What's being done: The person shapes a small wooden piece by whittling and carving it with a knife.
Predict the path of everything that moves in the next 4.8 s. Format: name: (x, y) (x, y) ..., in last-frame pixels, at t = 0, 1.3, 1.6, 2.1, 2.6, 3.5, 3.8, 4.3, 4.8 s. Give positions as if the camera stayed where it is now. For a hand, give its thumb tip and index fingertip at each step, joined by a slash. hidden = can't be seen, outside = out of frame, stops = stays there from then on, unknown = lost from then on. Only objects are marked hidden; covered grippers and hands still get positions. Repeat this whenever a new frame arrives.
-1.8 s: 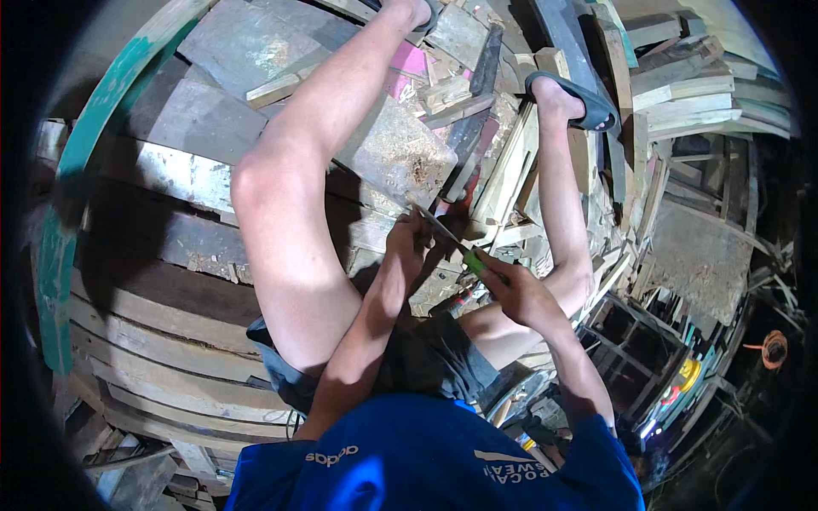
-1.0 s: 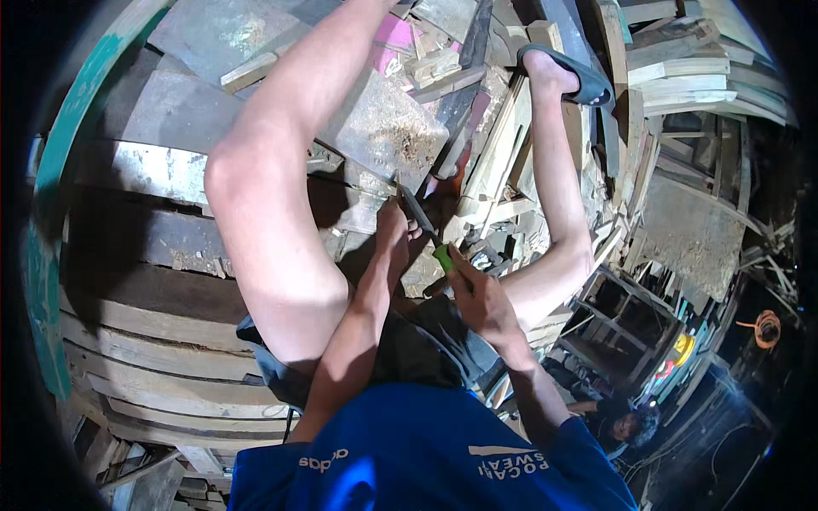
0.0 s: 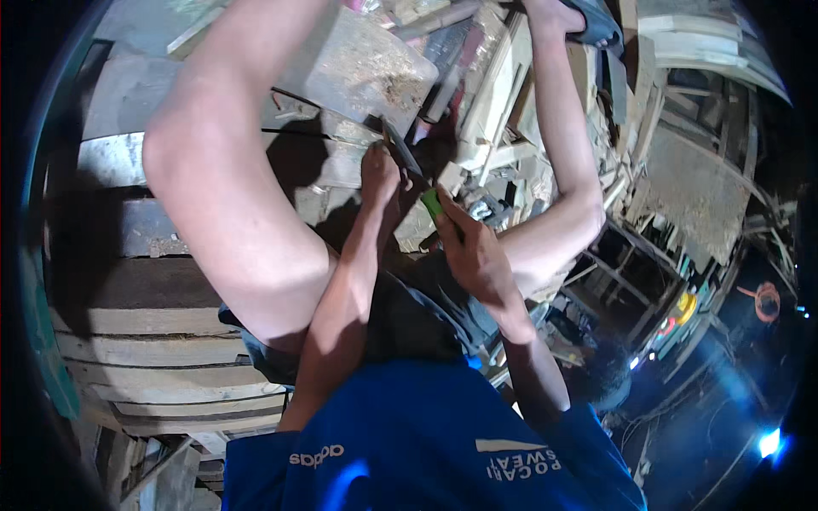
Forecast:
green-handled carving knife: (429, 197) (455, 199) (492, 195) (471, 168) (471, 169) (480, 158) (486, 153) (500, 178) (495, 180)
small wooden piece: (385, 137) (412, 134) (430, 134) (415, 128) (415, 134) (410, 134) (398, 127) (387, 134) (395, 141)
left hand: (406, 153)/(410, 154) (417, 156)/(414, 151) (421, 142)/(433, 153) (418, 136)/(423, 145) (421, 140)/(421, 148) (403, 142)/(415, 148) (392, 133)/(408, 142) (383, 127)/(396, 134) (390, 133)/(407, 138)
right hand: (459, 219)/(459, 193) (466, 231)/(466, 204) (500, 220)/(498, 190) (500, 202)/(498, 182) (551, 231)/(521, 247) (559, 202)/(528, 218) (551, 189)/(513, 183) (554, 233)/(491, 209) (545, 251)/(485, 219)

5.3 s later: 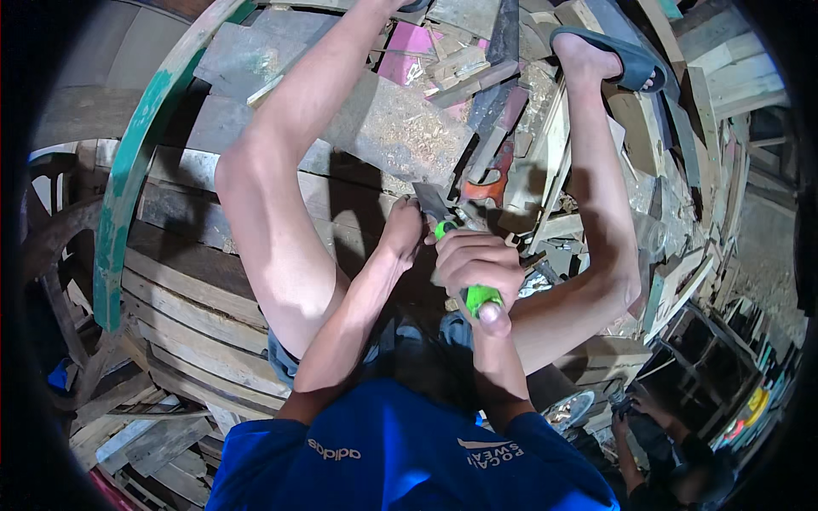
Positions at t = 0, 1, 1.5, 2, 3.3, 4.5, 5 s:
green-handled carving knife: (446, 230) (448, 220) (446, 210) (446, 217) (446, 214) (482, 211) (483, 207)
small wooden piece: (417, 202) (411, 191) (413, 189) (416, 191) (410, 187) (407, 171) (408, 167)
left hand: (419, 203)/(434, 202) (420, 190)/(424, 186) (420, 190)/(421, 192) (432, 200)/(423, 193) (420, 194)/(413, 193) (398, 170)/(408, 184) (401, 170)/(403, 177)
right hand: (497, 311)/(455, 278) (506, 306)/(459, 271) (486, 291)/(451, 262) (457, 292)/(440, 271) (463, 291)/(436, 259) (530, 254)/(487, 238) (528, 248)/(486, 232)

